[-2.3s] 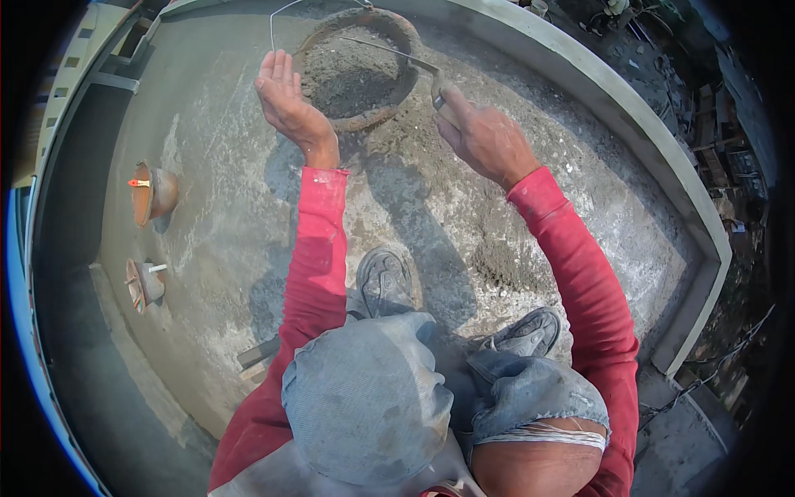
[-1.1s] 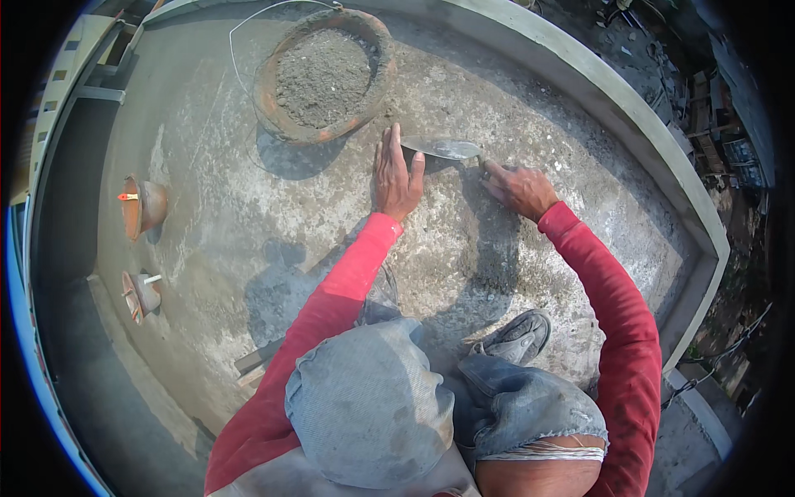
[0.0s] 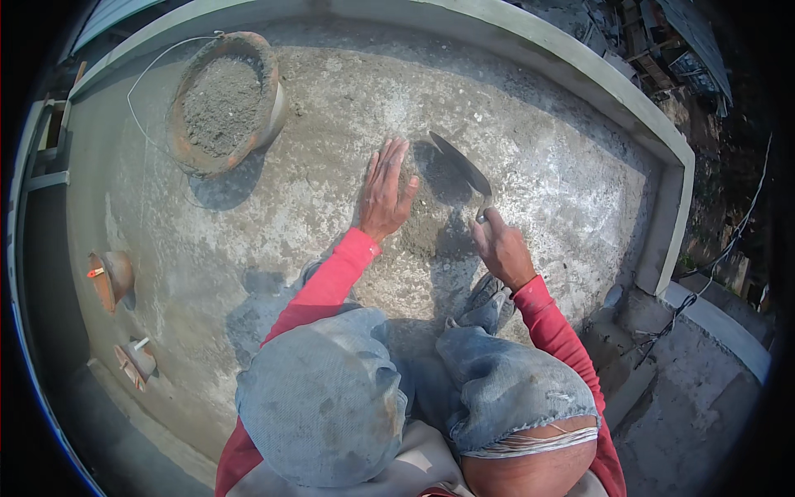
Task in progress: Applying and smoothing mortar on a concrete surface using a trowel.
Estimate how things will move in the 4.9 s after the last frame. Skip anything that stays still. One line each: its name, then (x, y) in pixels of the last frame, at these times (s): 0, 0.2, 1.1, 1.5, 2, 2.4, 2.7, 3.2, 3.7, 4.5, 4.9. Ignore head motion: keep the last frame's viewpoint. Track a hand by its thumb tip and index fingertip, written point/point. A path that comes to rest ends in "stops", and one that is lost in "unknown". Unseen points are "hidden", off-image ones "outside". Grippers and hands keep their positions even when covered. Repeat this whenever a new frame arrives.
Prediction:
steel trowel with wooden handle: (468, 173) (509, 172) (484, 147) (481, 156) (471, 224) (524, 261) (488, 292) (443, 240) (393, 199) (524, 201) (443, 176)
left hand: (416, 178)/(404, 142) (420, 184)/(407, 148) (420, 176)/(408, 139) (427, 177)/(418, 138) (450, 184)/(458, 156) (422, 181)/(427, 150) (422, 195)/(431, 165) (430, 192)/(440, 169) (354, 143)/(365, 110) (419, 195)/(414, 157) (425, 163)/(421, 127)
right hand: (474, 224)/(486, 218) (505, 208)/(501, 224) (486, 183)/(490, 197) (458, 207)/(468, 219) (479, 259)/(483, 255) (510, 283)/(503, 296) (470, 308)/(456, 317) (420, 265)/(414, 274) (375, 241)/(378, 258) (468, 230)/(463, 237) (449, 202)/(444, 216)

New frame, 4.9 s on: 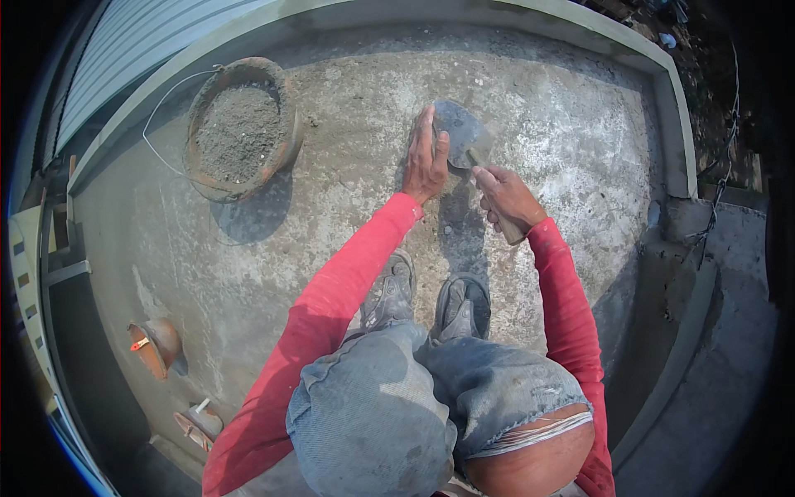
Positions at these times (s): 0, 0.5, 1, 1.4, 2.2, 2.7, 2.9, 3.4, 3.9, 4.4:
steel trowel with wooden handle: (466, 142) (487, 109) (515, 90) (496, 129) (474, 220) (472, 189) (502, 145) (475, 113) (419, 163) (522, 169)
left hand: (446, 132)/(430, 105) (443, 128)/(426, 102) (442, 128)/(424, 100) (441, 140)/(429, 110) (458, 182)/(453, 154) (403, 158)/(401, 133) (414, 170)/(410, 144) (390, 163)/(383, 140) (352, 140)/(334, 120) (397, 171)/(399, 152)
right hand: (479, 163)/(478, 179) (494, 136)/(494, 145) (485, 142)/(490, 149) (513, 157)/(512, 168) (463, 255)/(459, 267) (472, 223)/(478, 230) (498, 179)/(500, 192) (486, 145)/(490, 156) (456, 177)/(464, 179) (500, 210)/(500, 221)

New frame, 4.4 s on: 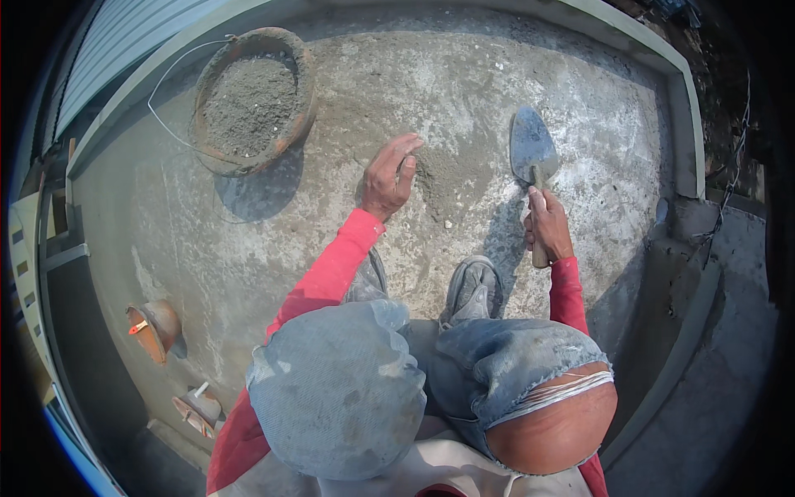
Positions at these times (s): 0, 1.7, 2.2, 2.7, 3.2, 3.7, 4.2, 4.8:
steel trowel with wooden handle: (534, 158) (472, 173) (448, 176) (512, 147) (440, 168) (299, 85) (427, 150) (402, 180)
left hand: (410, 154)/(412, 134) (423, 154)/(427, 132) (340, 124)/(366, 108) (385, 142)/(387, 122) (419, 142)/(406, 117) (179, 145)/(158, 94) (370, 158)/(364, 137) (380, 162)/(362, 138)
right hand: (511, 197)/(510, 208) (484, 204)/(491, 214) (481, 214)/(487, 198) (506, 193)/(507, 205) (446, 202)/(449, 215) (325, 152)/(339, 130) (459, 179)/(465, 175) (399, 217)/(408, 228)

